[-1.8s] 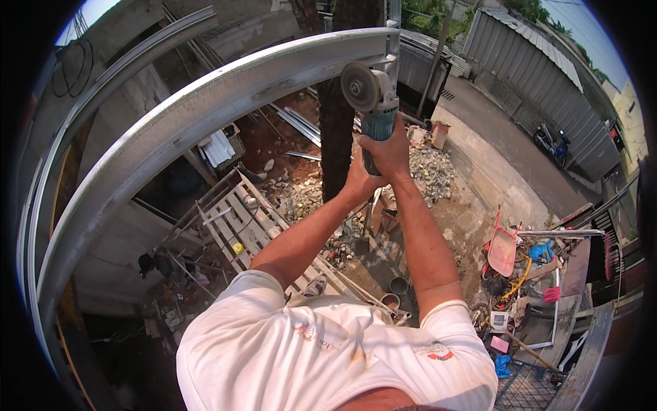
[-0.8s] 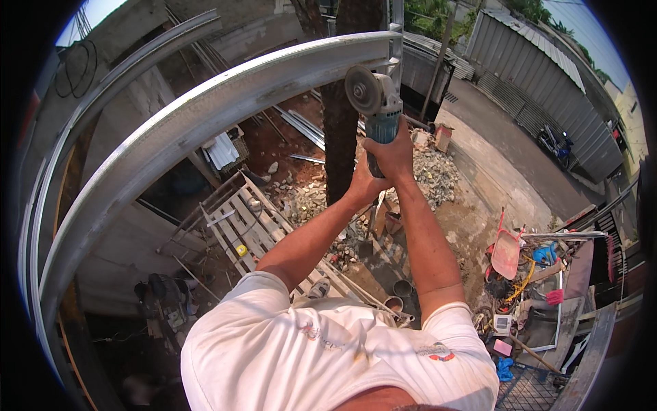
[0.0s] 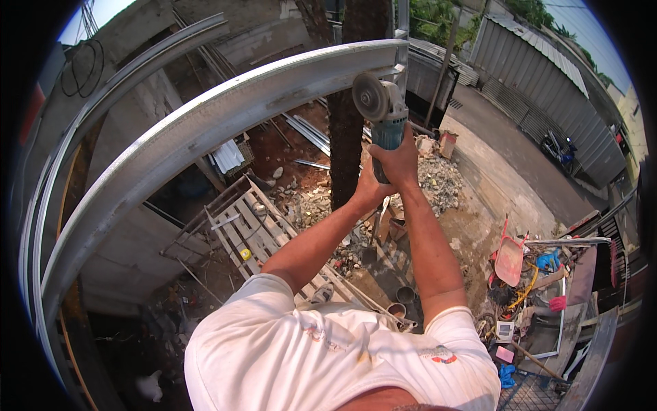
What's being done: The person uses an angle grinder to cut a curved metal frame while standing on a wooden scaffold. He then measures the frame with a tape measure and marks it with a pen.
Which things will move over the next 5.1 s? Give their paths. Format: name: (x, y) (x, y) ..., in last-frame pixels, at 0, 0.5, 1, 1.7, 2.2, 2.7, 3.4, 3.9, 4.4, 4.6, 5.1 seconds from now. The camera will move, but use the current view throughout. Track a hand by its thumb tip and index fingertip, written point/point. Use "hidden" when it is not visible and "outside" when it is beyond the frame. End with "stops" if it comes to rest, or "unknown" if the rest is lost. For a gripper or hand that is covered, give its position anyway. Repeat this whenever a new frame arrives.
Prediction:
teal angle grinder: (387, 123) (386, 123) (384, 124) (378, 129) (378, 127) (375, 128) stops
left hand: (405, 186)/(391, 151) (403, 184)/(388, 150) (402, 183)/(387, 150) (394, 183)/(382, 152) (395, 179)/(380, 146) (390, 181)/(376, 150) (386, 180)/(374, 151) stops
right hand: (372, 146)/(399, 122) (370, 147)/(395, 124) (368, 147)/(395, 123) (363, 150)/(388, 127) (361, 147)/(387, 126) stops

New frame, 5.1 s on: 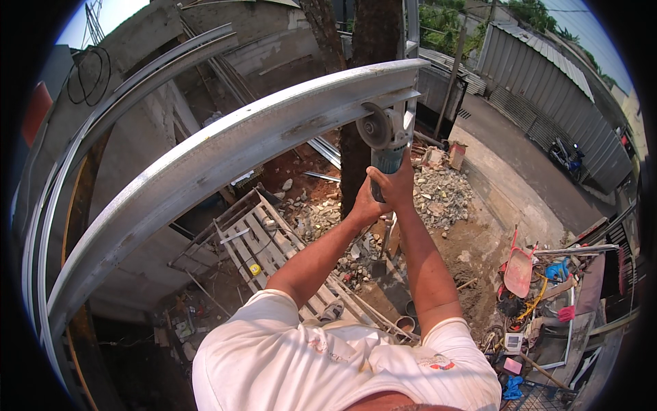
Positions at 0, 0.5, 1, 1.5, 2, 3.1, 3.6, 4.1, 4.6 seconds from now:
teal angle grinder: (387, 149) (386, 148) (407, 168) (422, 125) (417, 121) stops
left hand: (400, 202)/(387, 174) (397, 201)/(385, 171) (418, 223)/(404, 189) (439, 198)/(415, 151) (438, 192)/(416, 153) stops
right hand: (369, 168)/(398, 148) (368, 168)/(398, 146) (388, 186)/(413, 162) (402, 152)/(439, 124) (401, 151)/(429, 120) (400, 147)/(423, 118) (399, 148)/(423, 117) (402, 146)/(422, 121) (399, 147)/(430, 116)

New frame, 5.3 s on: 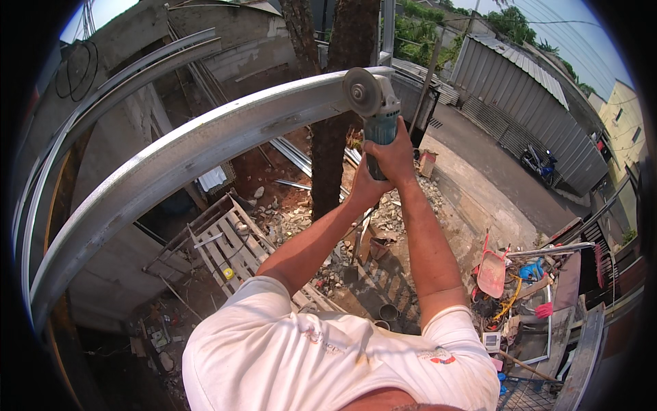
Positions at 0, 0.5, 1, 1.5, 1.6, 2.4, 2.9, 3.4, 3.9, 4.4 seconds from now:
teal angle grinder: (379, 118) (382, 117) (382, 116) (384, 114) (389, 115) (398, 111) (398, 106) (398, 103) (399, 97) (397, 96)
left hand: (402, 182)/(384, 147) (404, 181)/(386, 147) (403, 180)/(385, 148) (407, 180)/(387, 146) (411, 178)/(388, 146) (424, 175)/(403, 145) (429, 171)/(410, 140) (437, 168)/(416, 143) (444, 165)/(416, 139) (442, 163)/(417, 137)
right hand: (365, 145)/(395, 117) (370, 143)/(399, 115) (368, 142)/(385, 118) (373, 140)/(394, 114) (374, 141)/(396, 117) (382, 139)/(403, 111) (386, 134)/(400, 108) (388, 131)/(400, 103) stops

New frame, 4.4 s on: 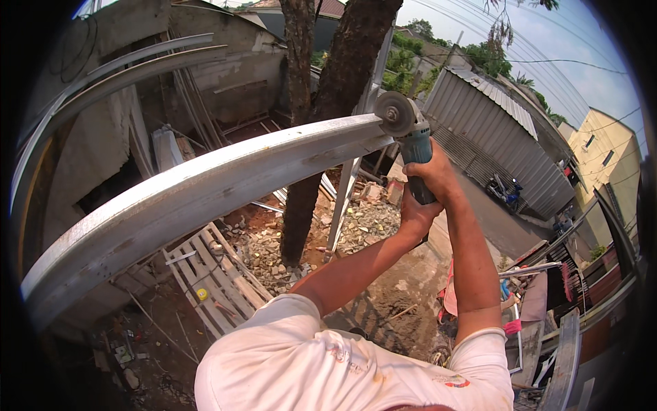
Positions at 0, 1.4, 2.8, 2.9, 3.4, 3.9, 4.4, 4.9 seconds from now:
teal angle grinder: (413, 141) (415, 139) (417, 135) (418, 136) (450, 188) (427, 263) (402, 270) (395, 266)
left hand: (444, 203)/(421, 178) (453, 198)/(430, 178) (463, 192)/(439, 178) (463, 192)/(439, 178) (446, 248)/(432, 220) (392, 308)/(394, 274) (325, 265)/(322, 264) (146, 175)/(175, 135)
right hand: (407, 170)/(415, 146) (412, 168)/(418, 144) (417, 166)/(421, 140) (417, 166)/(422, 141) (435, 208)/(443, 187) (419, 264)/(415, 261) (397, 272)/(389, 271) (391, 260)/(382, 263)

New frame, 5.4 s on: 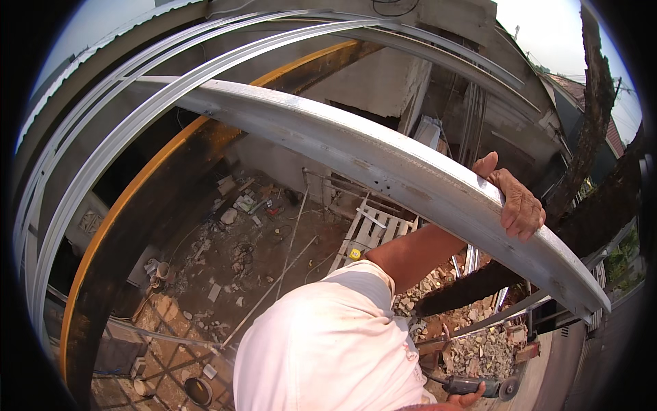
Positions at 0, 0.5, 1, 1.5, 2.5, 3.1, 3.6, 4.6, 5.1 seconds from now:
teal angle grinder: (483, 387) (490, 359) (492, 339) (484, 333) (476, 340) (478, 345) (479, 348) (451, 389) (443, 381)
left hand: (483, 152)/(511, 224) (502, 165)/(512, 235) (260, 136)/(271, 131) (199, 70)/(201, 66) (205, 75)/(193, 73) (216, 75)/(195, 75) (221, 70)/(203, 75) (340, 119)/(347, 80) (371, 278)/(394, 252)
right hand: (485, 381)/(479, 377) (488, 351)/(483, 349) (488, 331)/(483, 328) (482, 330)/(478, 325) (474, 336)/(468, 332) (475, 341)/(469, 338) (478, 348)/(472, 344) (454, 384)/(452, 378) (447, 376)/(444, 371)

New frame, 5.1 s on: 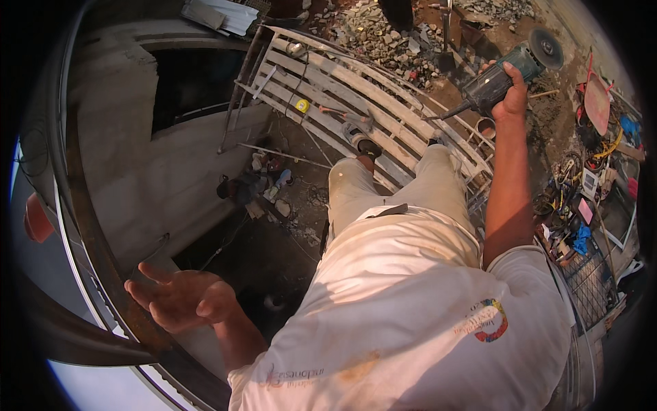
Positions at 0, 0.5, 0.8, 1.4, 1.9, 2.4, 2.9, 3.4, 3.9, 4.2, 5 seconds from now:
teal angle grinder: (511, 72) (473, 58) (433, 33) outside outside outside outside outside outside outside outside
left hand: (202, 312)/(152, 301) (313, 200)/(307, 190) (306, 199)/(302, 192) (275, 195)/(274, 193) (255, 186)/(256, 183) (242, 149)/(244, 147) (245, 44)/(253, 36) outside outside outside outside
right hand: (506, 63)/(493, 59) (468, 50)/(459, 52) (428, 27)/(421, 32) outside outside outside outside outside outside outside outside

